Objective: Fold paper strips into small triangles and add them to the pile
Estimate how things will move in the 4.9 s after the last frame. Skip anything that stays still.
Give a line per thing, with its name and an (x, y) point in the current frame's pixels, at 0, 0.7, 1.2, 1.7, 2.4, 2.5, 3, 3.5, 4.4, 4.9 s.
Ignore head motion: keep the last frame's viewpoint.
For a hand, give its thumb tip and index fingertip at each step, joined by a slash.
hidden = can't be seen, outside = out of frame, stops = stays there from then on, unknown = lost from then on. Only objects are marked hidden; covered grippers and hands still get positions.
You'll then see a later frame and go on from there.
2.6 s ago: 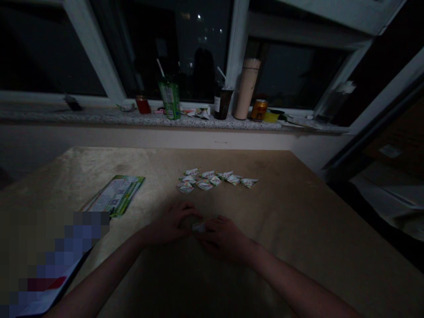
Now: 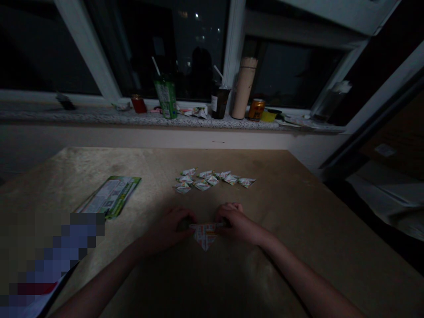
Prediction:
white and green printed folded paper: (205, 234) (208, 239) (207, 240) (207, 240) (208, 226) (207, 225) (206, 222) (208, 225) stops
left hand: (192, 229)/(195, 223) (189, 240)/(209, 235) (191, 238)/(206, 236) (197, 244)/(206, 237) (193, 235)/(205, 229) (191, 235)/(205, 227) (190, 236)/(205, 227) (191, 234)/(207, 223) (191, 235)/(206, 223) (190, 235)/(203, 221)
right hand: (217, 231)/(217, 226) (216, 232)/(220, 233) (218, 235)/(220, 237) (217, 238)/(221, 242) (217, 228)/(213, 227) (216, 230)/(210, 225) (212, 231)/(208, 224) (211, 233)/(206, 224) (210, 230)/(206, 219) (210, 231)/(207, 224)

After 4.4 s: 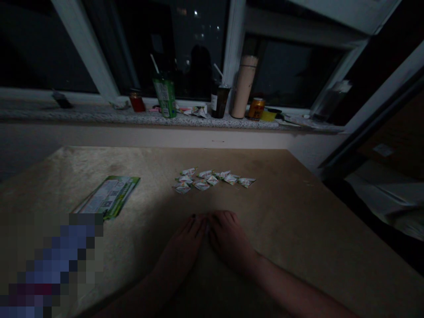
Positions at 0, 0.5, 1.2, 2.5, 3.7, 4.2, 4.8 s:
left hand: (190, 236)/(206, 223) (189, 235)/(202, 221) (204, 238)/(206, 220) (206, 241)/(204, 217) (207, 244)/(205, 218) (208, 239)/(207, 219) (203, 227)/(206, 222)
right hand: (210, 231)/(206, 219) (210, 232)/(207, 225) (210, 232)/(205, 218) (220, 223)/(220, 226) (217, 230)/(214, 222) (218, 227)/(217, 224) (214, 224)/(211, 224)

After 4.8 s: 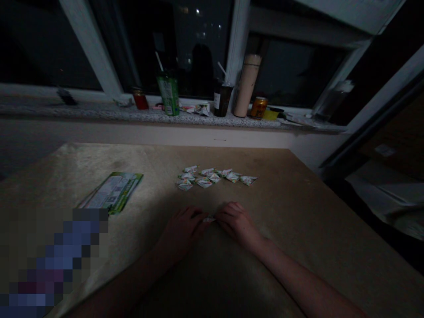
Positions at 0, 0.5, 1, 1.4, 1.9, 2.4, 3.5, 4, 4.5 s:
white and green printed folded paper: (209, 219) (209, 213) (211, 211) stops
left hand: (206, 222)/(208, 218) (197, 216)/(203, 208) (204, 226)/(212, 215) (216, 252)/(220, 216) (217, 253)/(221, 218) (218, 251)/(221, 219) (216, 254)/(222, 217) stops
right hand: (217, 221)/(213, 221) (219, 214)/(217, 214) (219, 214)/(218, 213) (221, 215)/(218, 210) (229, 225)/(223, 208) (226, 228)/(220, 213) (232, 233)/(219, 218) (224, 232)/(218, 214) (225, 234)/(219, 216)

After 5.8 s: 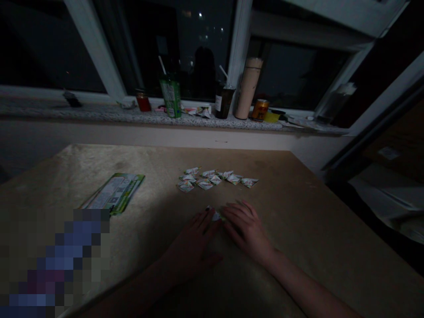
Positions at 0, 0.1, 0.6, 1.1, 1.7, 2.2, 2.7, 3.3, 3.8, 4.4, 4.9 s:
white and green printed folded paper: (215, 215) (214, 214) (208, 214) (205, 214) (205, 214) stops
left hand: (221, 259)/(222, 223) (220, 258)/(222, 222) (194, 216)/(191, 210) (193, 218)/(192, 214) (193, 218)/(192, 216) (192, 218)/(195, 217) (189, 222)/(198, 226) (201, 247)/(203, 228) (199, 238)/(197, 220) stops
right hand: (227, 226)/(220, 215) (223, 228)/(215, 217) (220, 234)/(213, 224) (215, 243)/(207, 224) (215, 242)/(207, 223) (215, 242)/(207, 223) (215, 241)/(207, 223) (202, 233)/(197, 216) (200, 238)/(198, 218) stops

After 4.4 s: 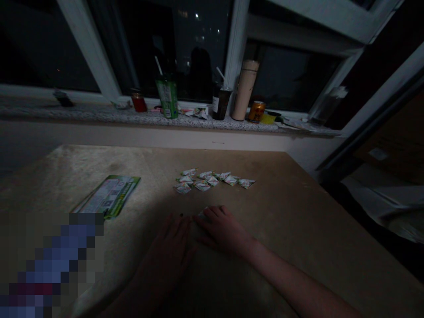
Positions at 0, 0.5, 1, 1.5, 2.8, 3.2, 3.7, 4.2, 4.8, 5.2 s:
white and green printed folded paper: (201, 213) (202, 213) (201, 213) (209, 216) (211, 219) (209, 232) (207, 227) (206, 222) (203, 220) (203, 219)
left hand: (192, 242)/(193, 224) (193, 240)/(193, 221) (193, 234)/(193, 228) (201, 224)/(202, 211) (204, 219)/(212, 216) (209, 230)/(217, 217) (208, 232)/(214, 213) (206, 226)/(209, 210) (197, 218)/(206, 209) (197, 214)/(205, 209)
right hand: (197, 240)/(195, 219) (198, 240)/(195, 219) (199, 238)/(194, 219) (213, 224)/(212, 209) (218, 212)/(217, 215) (213, 215)/(215, 212) (208, 220)/(209, 213) (207, 223)/(206, 210) (212, 221)/(201, 212) (212, 218)/(203, 211)

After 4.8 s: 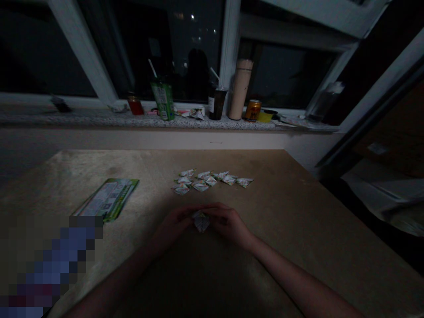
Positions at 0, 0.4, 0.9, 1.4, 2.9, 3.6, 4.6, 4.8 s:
left hand: (195, 219)/(204, 209) (195, 214)/(203, 209) (203, 222)/(201, 201) (205, 228)/(205, 218) (207, 233)/(205, 234) (208, 235)/(205, 236) (205, 225)/(204, 226) (206, 221)/(206, 225)
right hand: (210, 221)/(199, 212) (210, 219)/(200, 212) (211, 218)/(202, 214) (209, 219)/(212, 207) (205, 216)/(206, 218) (208, 211)/(209, 225) (209, 208)/(209, 223) (209, 207)/(211, 223)

